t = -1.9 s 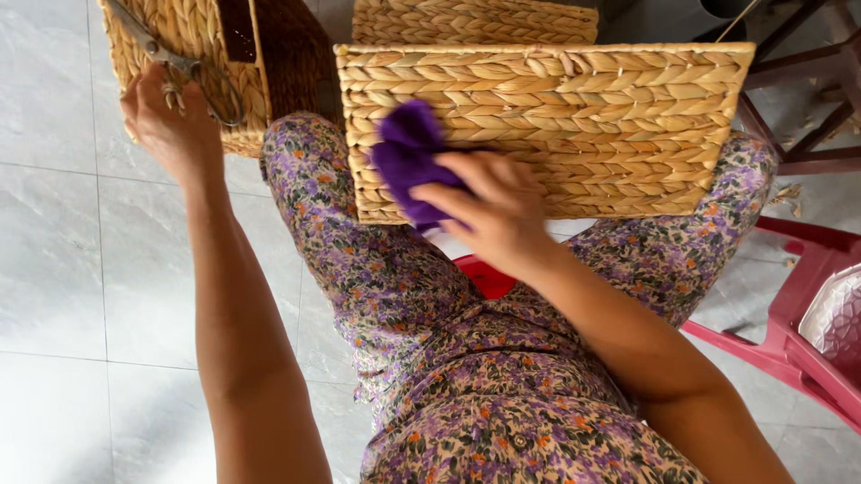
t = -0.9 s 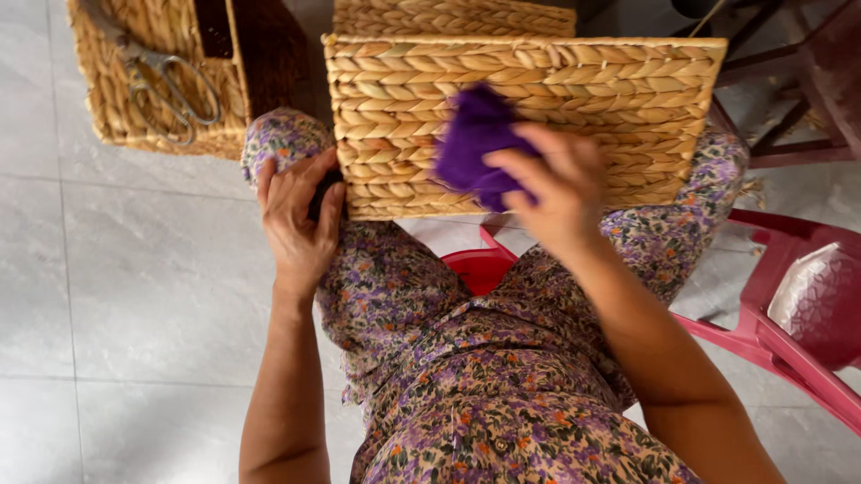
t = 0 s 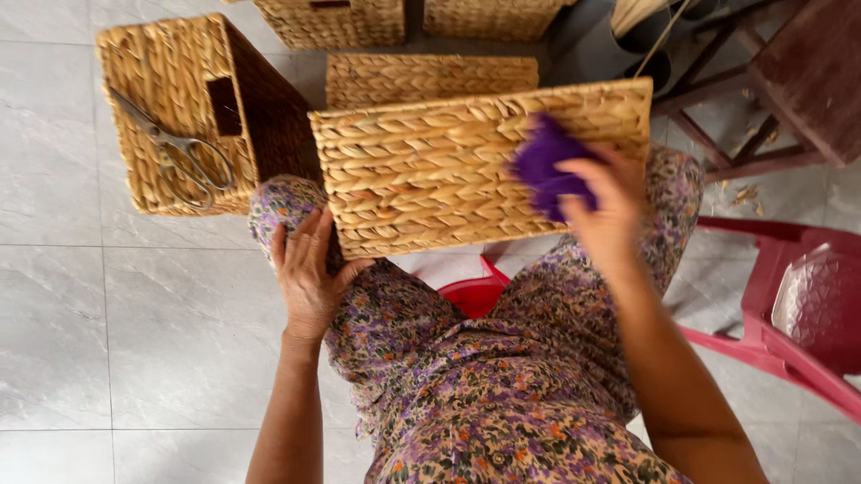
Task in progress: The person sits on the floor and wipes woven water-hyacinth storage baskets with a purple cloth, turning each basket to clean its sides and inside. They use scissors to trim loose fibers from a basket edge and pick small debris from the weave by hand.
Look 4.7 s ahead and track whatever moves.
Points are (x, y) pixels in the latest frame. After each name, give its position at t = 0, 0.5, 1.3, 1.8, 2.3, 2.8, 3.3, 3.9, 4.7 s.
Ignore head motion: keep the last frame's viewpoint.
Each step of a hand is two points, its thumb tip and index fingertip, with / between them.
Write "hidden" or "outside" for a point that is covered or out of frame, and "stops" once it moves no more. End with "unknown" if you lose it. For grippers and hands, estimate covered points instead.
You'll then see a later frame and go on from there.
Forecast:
large rectangular woven basket: (484, 164) (481, 121) (532, 94) (537, 95) (543, 99) (520, 99) (536, 120) (520, 118) (503, 123)
purple cloth: (552, 168) (677, 167) (626, 57) (601, 68) (402, 162) (678, 126) (737, 116) (399, 187) (392, 240)
left hand: (374, 260)/(324, 205) (353, 212)/(304, 154) (321, 4)/outside (315, 1)/outside outside outside (283, 31)/(316, 24) (309, 59)/(303, 29) (312, 65)/(289, 31)
right hand: (564, 188)/(565, 163) (688, 151)/(676, 132) (623, 73)/(659, 27) (610, 92)/(622, 54) (410, 206)/(379, 184) (674, 132)/(717, 82) (756, 122)/(758, 87) (420, 236)/(407, 190) (419, 284)/(398, 246)

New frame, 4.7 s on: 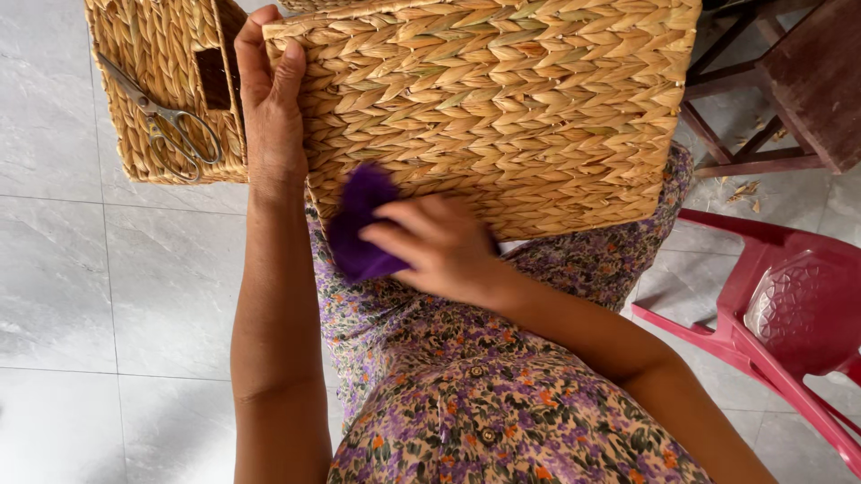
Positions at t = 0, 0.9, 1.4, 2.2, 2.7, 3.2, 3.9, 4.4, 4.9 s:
large rectangular woven basket: (484, 118) (495, 116) (481, 113) (477, 119) (497, 102) (507, 110) (481, 109) (481, 108) (465, 128)
purple cloth: (370, 226) (351, 199) (654, 94) (652, 48) (321, 78) (609, 76) (579, 149) (366, 232) (649, 111)
left hand: (293, 49)/(272, 11) (299, 47)/(278, 14) (290, 46)/(273, 11) (267, 39)/(275, 13) (248, 33)/outside (297, 54)/(314, 38) (251, 54)/(260, 18) (257, 52)/(264, 25) (258, 59)/(265, 31)
right hand: (396, 269)/(374, 234) (371, 242)/(343, 208) (672, 91)/(678, 49) (659, 53)/(664, 2) (349, 130)/(325, 82) (620, 116)/(607, 84) (579, 181)/(569, 145) (377, 276)/(346, 248) (654, 113)/(662, 68)

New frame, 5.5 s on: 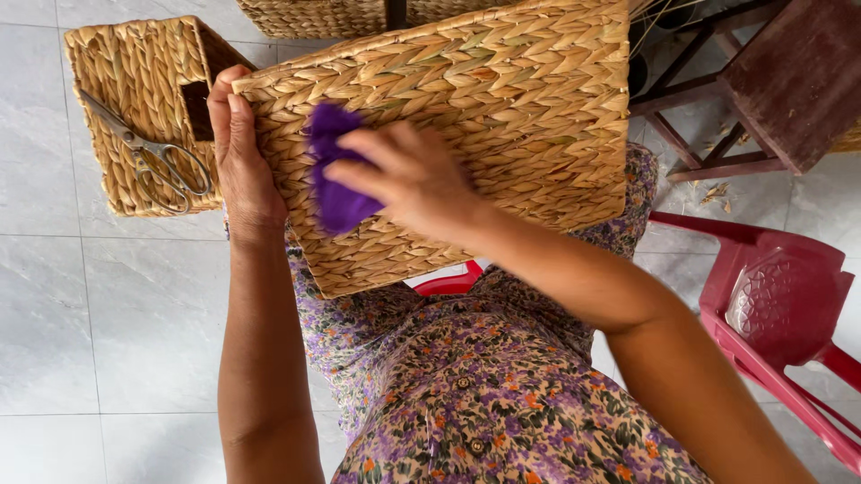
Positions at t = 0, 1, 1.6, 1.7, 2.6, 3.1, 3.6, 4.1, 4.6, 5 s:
large rectangular woven basket: (451, 141) (442, 140) (448, 140) (447, 141) (445, 145) (425, 144) (430, 154) stops
purple cloth: (343, 168) (405, 77) (416, 148) (342, 218) (396, 260) (554, 162) (604, 114) stops
left hand: (233, 100)/(244, 74) (198, 108)/(241, 68) (211, 108)/(242, 68) (208, 106)/(242, 67) (212, 107)/(245, 70) (203, 97)/(237, 68) (196, 90)/(226, 62) stops
right hand: (380, 187)/(341, 166) (429, 81)/(405, 48) (400, 193)/(397, 169) (356, 255)/(331, 231) (393, 293)/(374, 276) (563, 190)/(560, 159) (591, 106)/(597, 84) stops

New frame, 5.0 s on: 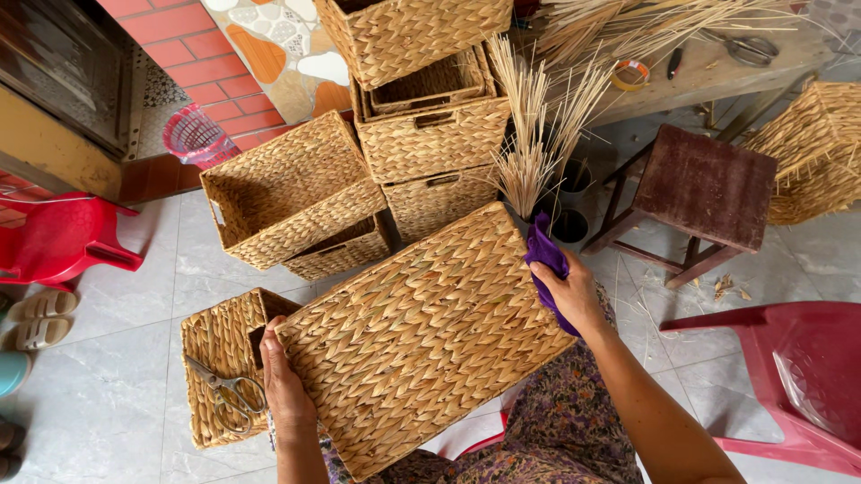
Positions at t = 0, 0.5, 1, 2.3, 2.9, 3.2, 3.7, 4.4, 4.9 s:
large rectangular woven basket: (424, 339) (425, 335) (424, 330) (426, 330) (423, 327) (424, 334) (421, 327) (431, 317) (423, 322)
purple cloth: (546, 265) (550, 266) (553, 264) (555, 266) (514, 245) (492, 210) (542, 342) (346, 334) (507, 233)
left hand: (264, 338)/(280, 316) (265, 341)/(281, 316) (266, 339)/(279, 315) (272, 335)/(282, 315) (281, 340)/(281, 322) (281, 342)/(278, 325) (284, 340)/(282, 322) (255, 354)/(286, 317) (267, 347)/(289, 313)
right hand: (534, 267)/(535, 253) (537, 267)/(540, 255) (539, 264)/(544, 253) (541, 266)/(545, 256) (518, 256)/(517, 228) (492, 226)/(497, 197) (559, 360)/(543, 333) (328, 392)/(307, 358) (514, 265)/(503, 248)

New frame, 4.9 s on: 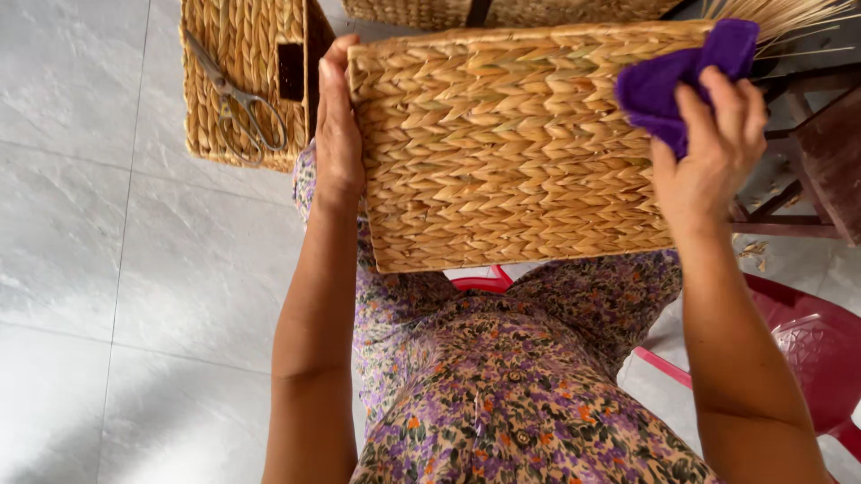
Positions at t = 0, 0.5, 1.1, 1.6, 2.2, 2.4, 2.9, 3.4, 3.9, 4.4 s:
large rectangular woven basket: (527, 148) (534, 149) (527, 150) (521, 148) (531, 159) (522, 162) (575, 187) (520, 159) (583, 160) (590, 164)
purple cloth: (683, 83) (420, 228) (545, 221) (638, 146) (760, 151) (760, 167) (845, 223) (719, 257) (850, 238) (442, 209)
left hand: (319, 74)/(354, 38) (330, 69)/(359, 37) (334, 67)/(357, 40) (327, 67)/(350, 41) (283, 100)/(285, 65) (303, 58)/(359, 50) (217, 54)/(307, 68) (364, 167)/(325, 104) (367, 205)/(371, 130) (392, 222)/(404, 171)
right hand: (653, 131)/(665, 102) (419, 287)/(387, 258) (502, 267)/(499, 224) (638, 169)/(651, 141) (774, 136)/(758, 124) (769, 159)/(761, 144) (859, 212)/(828, 194) (740, 235)/(722, 229) outside (427, 243)/(428, 215)

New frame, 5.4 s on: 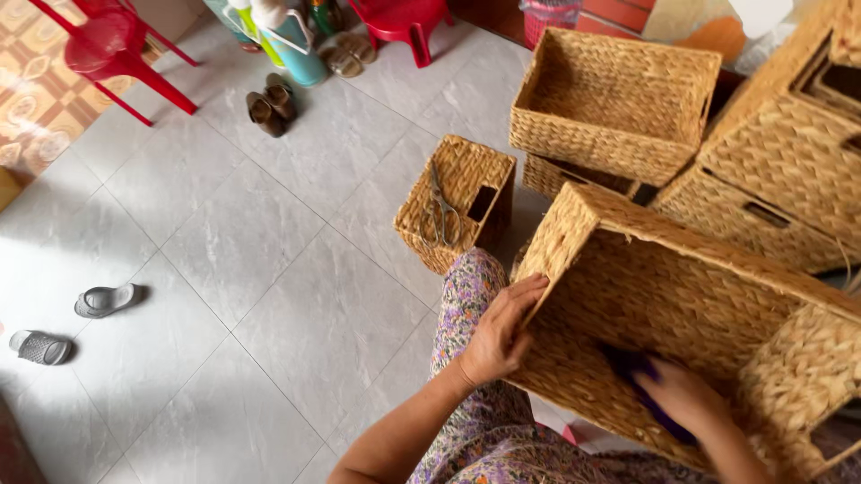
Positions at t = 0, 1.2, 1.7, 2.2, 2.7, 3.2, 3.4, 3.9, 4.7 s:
large rectangular woven basket: (700, 343) (697, 335) (685, 318) (704, 325) (704, 346) (676, 338) (674, 339) (681, 344) (687, 349)
purple cloth: (648, 386) (587, 353) (688, 382) (550, 354) (649, 382) (606, 373) (676, 402) (601, 277) (688, 294)
left hand: (520, 331)/(541, 287) (522, 324)/(544, 283) (520, 320)/(540, 278) (521, 319)/(543, 277) (521, 324)/(541, 282) (499, 330)/(526, 288) (498, 325)/(527, 285) (498, 324)/(517, 284) (500, 330)/(520, 287)
right hand: (635, 375)/(645, 359) (576, 345)/(576, 332) (667, 380)/(678, 367) (534, 339)/(533, 317) (629, 371)/(639, 365) (608, 385)/(609, 371) (663, 407)/(667, 399) (575, 284)/(587, 278) (650, 303)/(684, 288)

